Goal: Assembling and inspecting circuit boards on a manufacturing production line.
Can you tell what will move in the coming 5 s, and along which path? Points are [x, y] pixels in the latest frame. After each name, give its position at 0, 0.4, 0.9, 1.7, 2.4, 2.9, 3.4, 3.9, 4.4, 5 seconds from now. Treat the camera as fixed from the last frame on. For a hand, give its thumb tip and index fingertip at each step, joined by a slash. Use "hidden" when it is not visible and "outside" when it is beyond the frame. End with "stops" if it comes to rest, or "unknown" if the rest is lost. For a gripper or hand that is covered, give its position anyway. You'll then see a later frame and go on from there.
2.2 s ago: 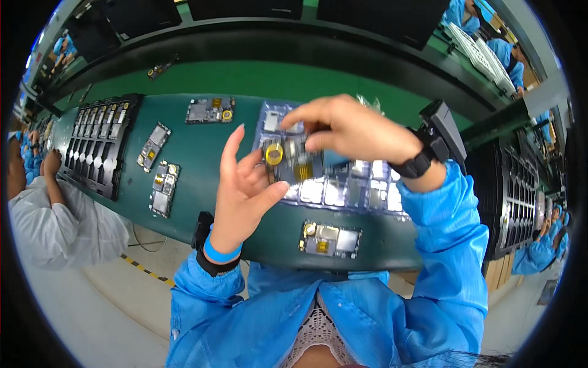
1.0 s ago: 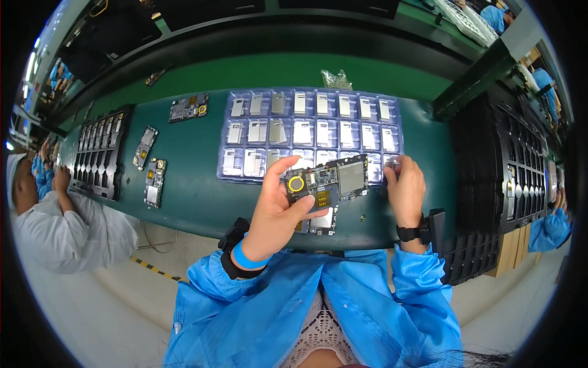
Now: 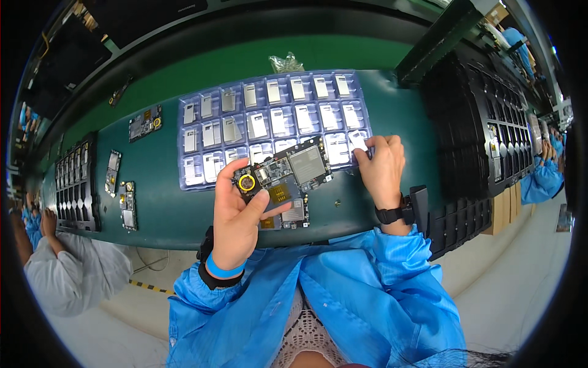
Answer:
circuit board with yellow ring: [283, 174] [297, 185] [302, 186] [301, 186] [302, 186] [309, 188] [310, 190] [309, 191] [321, 190] [426, 163]
small metal shield cover: [369, 153] [316, 174] [300, 179] [300, 181] [300, 184] [301, 185] [304, 186] [304, 184] [319, 181] [428, 154]
left hand: [266, 192]/[249, 159] [282, 197]/[269, 163] [294, 198]/[279, 163] [292, 193]/[280, 167] [292, 189]/[281, 172] [291, 191]/[280, 174] [292, 190]/[286, 172] [290, 185]/[287, 174] [306, 188]/[300, 169] [345, 166]/[337, 140]
right hand: [364, 150]/[372, 145] [330, 167]/[324, 159] [312, 174]/[314, 173] [311, 173]/[315, 169] [311, 176]/[318, 171] [322, 168]/[333, 153] [317, 181]/[324, 165] [317, 177]/[325, 167] [332, 183]/[337, 169] [442, 156]/[446, 148]

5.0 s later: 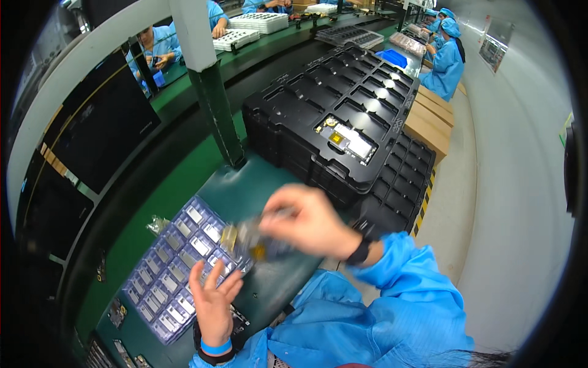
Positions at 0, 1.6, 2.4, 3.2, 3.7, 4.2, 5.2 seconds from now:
circuit board with yellow ring: [260, 239] hidden [345, 133] stops
circuit board with yellow ring: [101, 265] [111, 247] [158, 328] [211, 323] [214, 306] [218, 299] [219, 296]
small metal shield cover: hidden hidden hidden [230, 208] [211, 299] stops
left hand: [213, 284]/[203, 267] [117, 258]/[99, 252] [159, 350]/[146, 338] [201, 339]/[192, 326] [208, 321]/[200, 308] [215, 315]/[203, 299] [217, 314]/[205, 298]
right hand: [272, 219]/[273, 207] [216, 162]/[204, 145] [226, 227]/[229, 218] [229, 207]/[234, 205] [214, 294]/[209, 292] [213, 294]/[213, 289] [213, 291]/[214, 288]

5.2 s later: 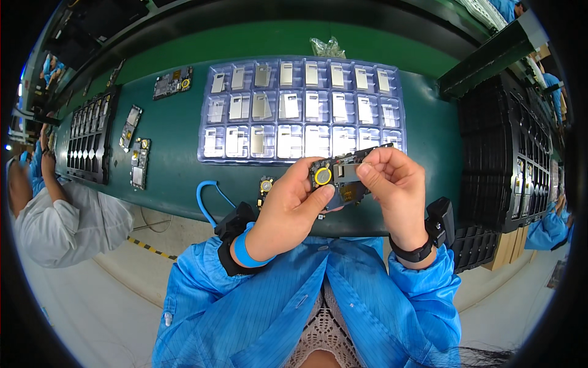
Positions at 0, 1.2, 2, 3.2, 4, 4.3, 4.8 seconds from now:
small metal shield cover: [348, 172] [353, 173] [349, 179] [352, 179] stops
left hand: [331, 190]/[333, 162] [337, 191]/[339, 162] [336, 185]/[332, 168] [342, 183]/[337, 170] [341, 191]/[341, 170] [344, 189]/[343, 168] [343, 185]/[337, 175]

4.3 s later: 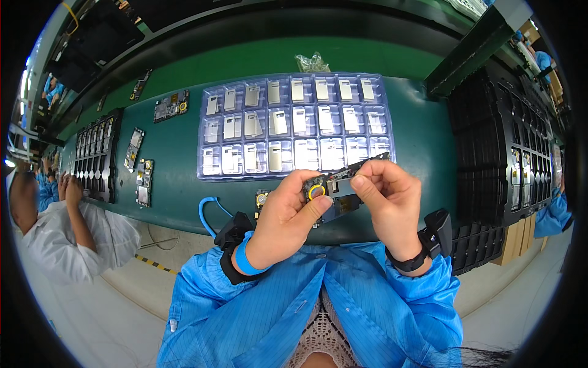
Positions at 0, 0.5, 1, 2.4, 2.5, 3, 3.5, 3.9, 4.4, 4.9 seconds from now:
circuit board with yellow ring: [344, 188] [341, 186] [343, 186] [340, 173] [341, 171] [338, 170] [341, 184] [339, 181] [345, 185] [348, 185]
left hand: [329, 197]/[328, 177] [327, 194]/[322, 185] [328, 195]/[322, 189] [322, 189]/[314, 180] [323, 188]/[314, 178] [318, 187]/[311, 177] [325, 196]/[324, 175] [320, 196]/[319, 175] [327, 195]/[329, 175] [329, 195]/[331, 175]
right hand: [355, 179]/[356, 179] [353, 182]/[362, 179] [352, 185]/[366, 177] [352, 184]/[363, 170] [349, 183]/[361, 167] [349, 182]/[361, 172] [358, 180]/[359, 175] [366, 178]/[367, 173] [361, 179]/[361, 175] [361, 180]/[361, 176]

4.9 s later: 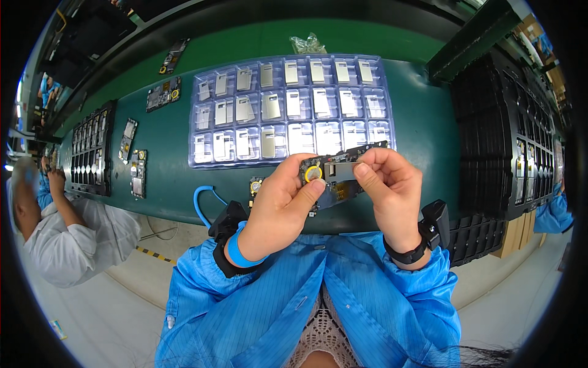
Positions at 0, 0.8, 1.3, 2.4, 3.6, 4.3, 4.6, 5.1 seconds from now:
circuit board with yellow ring: [343, 172] [342, 174] [342, 178] [345, 178] [348, 177] [345, 160] [343, 160] [348, 172]
left hand: [321, 183]/[324, 161] [324, 185]/[322, 165] [324, 189]/[324, 161] [326, 188]/[325, 162] [324, 182]/[319, 174] [322, 174]/[314, 166] stops
right hand: [356, 167]/[357, 162] [354, 169]/[357, 165] [361, 168]/[361, 165] [360, 169]/[361, 168] [360, 173]/[376, 165] [354, 174]/[366, 163] [358, 167]/[366, 162] [361, 162]/[379, 146]

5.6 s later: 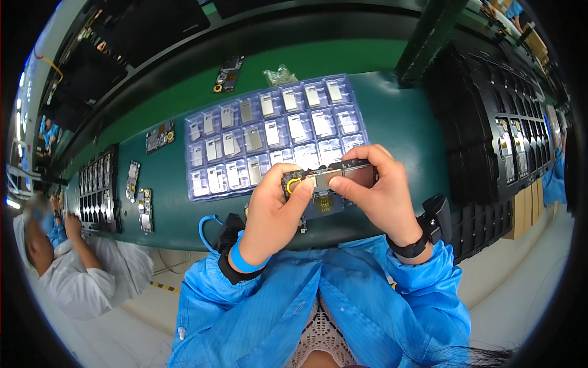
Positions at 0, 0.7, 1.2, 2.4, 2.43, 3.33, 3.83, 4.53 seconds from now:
circuit board with yellow ring: [330, 186] [526, 127] [529, 147] [537, 153] [537, 153] [537, 153] hidden hidden
circuit board with yellow ring: [228, 74] [228, 74] [240, 73] [286, 170] [279, 176] [220, 197] [293, 211] [299, 214]
small metal shield cover: [326, 180] [524, 120] [530, 144] hidden hidden hidden hidden hidden
small metal shield cover: hidden hidden hidden hidden hidden [280, 129] [294, 209] [295, 210]
left hand: [313, 184]/[307, 178] [256, 103]/[255, 93] [238, 71]/[220, 71] [256, 168]/[243, 125] [253, 184]/[236, 139] [194, 220]/[180, 202] [272, 236]/[262, 202] [285, 234]/[273, 199]
right hand: [336, 181]/[349, 165] [527, 132]/[532, 130] [533, 152]/[536, 159] [315, 151]/[318, 110] [300, 164]/[298, 131] [274, 134]/[284, 127] [303, 210]/[300, 196] [303, 207]/[305, 197]

